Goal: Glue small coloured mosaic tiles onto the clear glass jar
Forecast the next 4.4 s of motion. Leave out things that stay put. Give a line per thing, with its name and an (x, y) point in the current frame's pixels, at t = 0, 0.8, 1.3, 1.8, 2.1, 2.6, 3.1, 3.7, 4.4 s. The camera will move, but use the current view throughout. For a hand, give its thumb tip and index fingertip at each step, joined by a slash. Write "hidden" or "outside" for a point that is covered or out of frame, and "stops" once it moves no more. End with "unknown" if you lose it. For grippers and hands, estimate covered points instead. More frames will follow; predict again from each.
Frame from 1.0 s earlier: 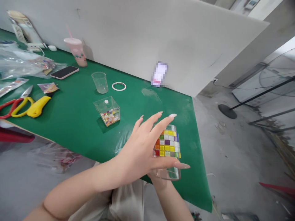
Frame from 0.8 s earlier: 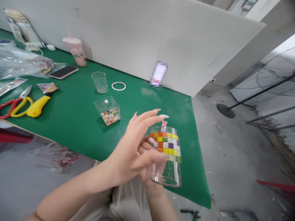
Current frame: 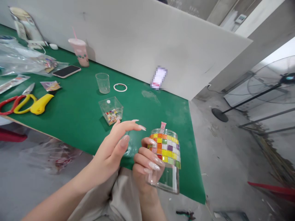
clear glass jar with mosaic tiles: (165, 160) (159, 163) (151, 169) (151, 174) (159, 169) (164, 170) (164, 172) (168, 172) (168, 176)
left hand: (125, 140)/(141, 130) (155, 181)/(160, 139) (155, 178)/(163, 130) (144, 196)/(153, 131) (153, 202)/(149, 138) (140, 197)/(152, 190) (146, 198)/(152, 187) (145, 189)/(154, 183) (149, 188)/(153, 181)
right hand: (159, 150)/(154, 145) (156, 148)/(143, 147) unknown

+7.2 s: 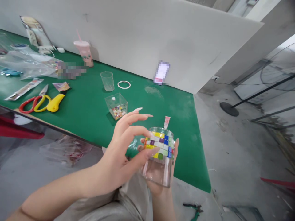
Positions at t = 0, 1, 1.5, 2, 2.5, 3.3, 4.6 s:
clear glass jar with mosaic tiles: (159, 156) (159, 167) (159, 170) (151, 154) (143, 138) (132, 137) (138, 142)
left hand: (150, 147)/(151, 138) (163, 183)/(160, 138) (163, 187)/(162, 139) (154, 166)/(152, 124) (142, 137)/(140, 112) (133, 142)/(129, 111) (107, 124)/(115, 124)

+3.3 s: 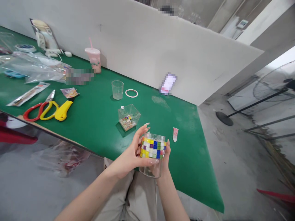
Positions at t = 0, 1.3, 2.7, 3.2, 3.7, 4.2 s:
clear glass jar with mosaic tiles: (153, 155) (158, 159) (159, 156) (157, 146) stops
left hand: (158, 163)/(147, 126) (126, 139)/(132, 139) (127, 140)/(134, 136) (153, 135)/(159, 134) (148, 133)/(156, 133) (149, 137)/(156, 135)
right hand: (165, 140)/(150, 140) (180, 157)/(153, 143) (183, 165)/(158, 141) (167, 162)/(162, 135) (171, 143)/(160, 134) (167, 143)/(159, 135)

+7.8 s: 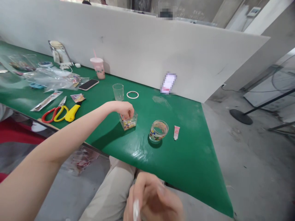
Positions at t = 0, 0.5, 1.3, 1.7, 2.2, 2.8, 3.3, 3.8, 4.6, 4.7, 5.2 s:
clear glass jar with mosaic tiles: (158, 133) (158, 133) (158, 133) (158, 133) (157, 128) (163, 113) stops
small pink glue tube: (177, 133) (177, 133) (177, 133) (177, 133) (177, 133) (177, 133) (177, 129) (177, 125) (175, 124) (175, 124) (166, 127)
small mosaic tile: hidden hidden (114, 113) (138, 126) (148, 118) (150, 119) (153, 120) (154, 120) (161, 130) (162, 132) (157, 126)
left hand: (127, 119)/(130, 121) (129, 114)/(128, 116) (117, 113)/(114, 114) (139, 126)/(138, 125) (150, 119)/(150, 117) (153, 120)/(153, 119) (155, 120)/(155, 121) (156, 118)/(157, 123) (163, 129)/(163, 131) (163, 131)/(163, 133) (158, 124)/(160, 129)

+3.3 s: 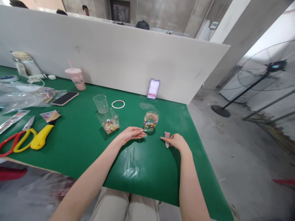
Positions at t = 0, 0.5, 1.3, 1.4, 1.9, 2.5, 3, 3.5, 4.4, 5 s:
small pink glue tube: (167, 139) (166, 136) (162, 139) (162, 139) (154, 143) (154, 147) (157, 145) stops
small mosaic tile: (142, 131) (143, 131) (151, 141) (152, 143) (147, 137) (148, 137) (148, 136) (149, 136) (151, 138) (151, 138)
left hand: (144, 131)/(144, 131) (145, 128)/(146, 134) (153, 140)/(154, 141) (154, 142)/(154, 144) (148, 134)/(151, 139) (147, 134)/(150, 139) (146, 132)/(149, 137) (145, 131)/(149, 137) (148, 132)/(153, 140) (148, 133)/(152, 139)
right hand: (161, 138)/(170, 144) (162, 133)/(166, 139) (163, 126)/(159, 129) (162, 126)/(158, 128) (154, 131)/(156, 130) (156, 129)/(151, 133) (159, 127)/(155, 131) (153, 131)/(152, 138) (154, 131)/(156, 136) (154, 132)/(156, 139)

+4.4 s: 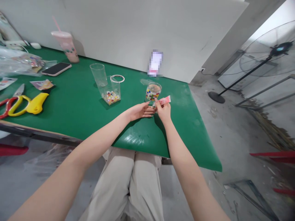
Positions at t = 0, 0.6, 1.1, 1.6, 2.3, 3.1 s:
left hand: (149, 102)/(155, 109) (149, 103)/(154, 108) (149, 104)/(154, 109) (149, 104)/(154, 109) (149, 106)/(154, 109) (153, 109)/(155, 109)

